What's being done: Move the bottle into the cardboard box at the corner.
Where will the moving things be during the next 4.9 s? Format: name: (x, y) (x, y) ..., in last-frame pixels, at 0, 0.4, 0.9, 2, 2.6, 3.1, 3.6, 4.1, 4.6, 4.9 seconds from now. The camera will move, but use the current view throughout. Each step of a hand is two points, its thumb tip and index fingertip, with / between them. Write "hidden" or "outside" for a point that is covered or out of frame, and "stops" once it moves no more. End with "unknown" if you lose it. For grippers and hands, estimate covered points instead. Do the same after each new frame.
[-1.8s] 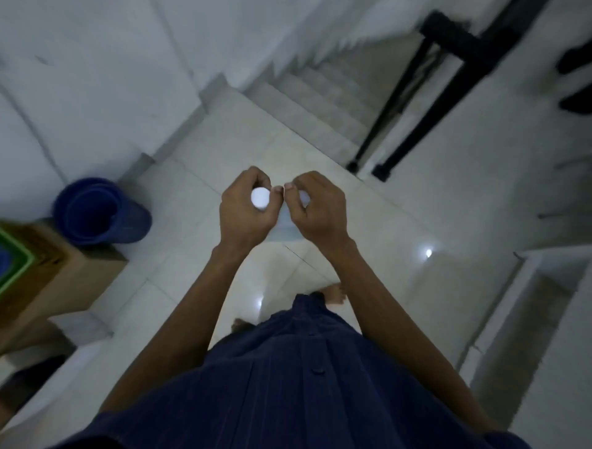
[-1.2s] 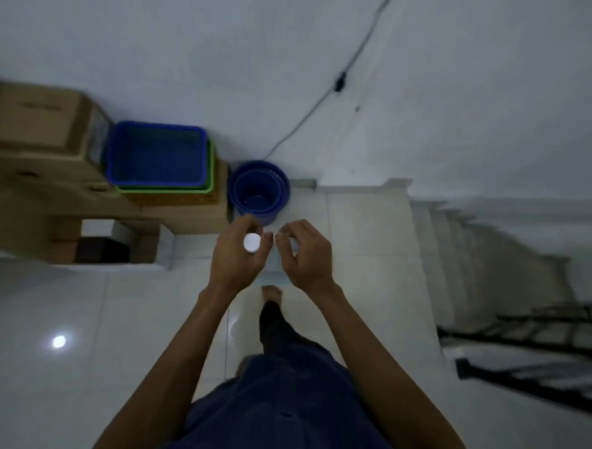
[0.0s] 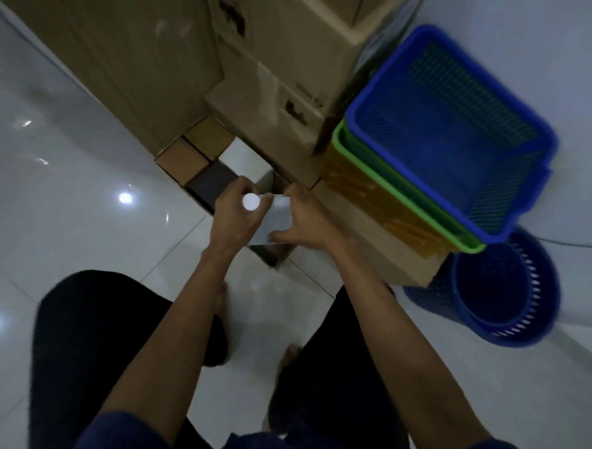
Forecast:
translucent plastic bottle with white cap: (271, 217) (258, 217) (250, 222) (244, 227) (245, 224) (246, 228) (235, 225) (231, 222) (234, 225) (234, 225)
left hand: (270, 194)/(256, 199) (267, 218)/(249, 213) (246, 226)/(239, 218) (230, 220)/(205, 211) (237, 217)/(208, 208) (234, 211)/(213, 178) (227, 207)/(226, 171) (223, 209)/(219, 172) (225, 210)/(200, 160) (226, 210)/(200, 160)
right hand: (268, 238)/(283, 201) (262, 228)/(269, 200) (254, 225)/(251, 214) (247, 227)/(255, 229) (244, 229)/(254, 231) (247, 236)/(260, 229) (238, 226)/(250, 223) (232, 224)/(249, 219) (225, 183)/(251, 189) (239, 179)/(253, 184)

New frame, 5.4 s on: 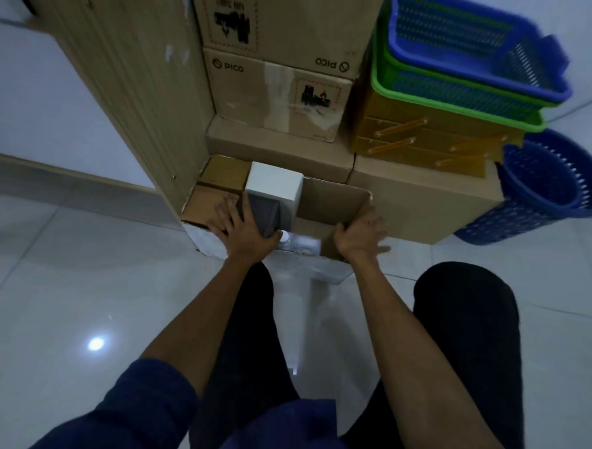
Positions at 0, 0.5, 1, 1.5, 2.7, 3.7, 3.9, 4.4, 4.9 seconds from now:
open white cardboard box holding small boxes: (279, 224) (277, 222) (281, 223) (285, 221) (292, 214) stops
amber plastic folding organizer: (430, 139) (430, 139) (430, 139) (430, 139) (421, 143) (415, 138) (412, 139) (391, 136) (391, 136)
nested blue and green rectangular baskets: (470, 60) (470, 60) (470, 60) (470, 60) (481, 49) (465, 47) (462, 46) (467, 44) (466, 50)
left hand: (283, 234)/(242, 195) (283, 234)/(247, 188) (286, 242)/(245, 196) (287, 210)/(245, 188) (396, 155)/(363, 116) (404, 126)/(374, 72) (407, 131)/(386, 76) (420, 112)/(426, 39) (366, 82)/(341, 19)
right hand: (339, 227)/(373, 213) (343, 261)/(360, 237) (354, 244)/(362, 240) (359, 229)/(369, 231) (472, 162)/(526, 149) (491, 132)/(543, 123) (477, 119)/(513, 102) (477, 102)/(556, 74) (406, 58)/(487, 2)

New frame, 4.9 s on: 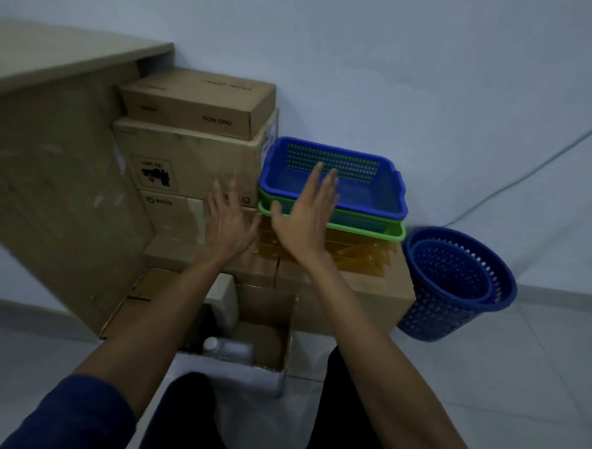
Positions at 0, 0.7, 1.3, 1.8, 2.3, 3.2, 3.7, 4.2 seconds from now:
flat brown PON ONU box: (199, 102) (199, 102) (199, 102) (194, 101) (186, 96) (233, 104) hidden hidden
left hand: (260, 214)/(232, 175) (229, 242)/(206, 208) (254, 244)/(250, 211) (222, 172)/(206, 124) (216, 179)/(201, 118) (408, 282)/(423, 252) (401, 322)/(412, 284) (404, 319)/(412, 283)
right hand: (275, 201)/(323, 166) (240, 187)/(257, 131) (242, 185)/(257, 133) (231, 148)/(254, 96) (214, 153)/(233, 96) (428, 260)/(436, 243) (446, 306)/(458, 286) (427, 285)/(430, 280)

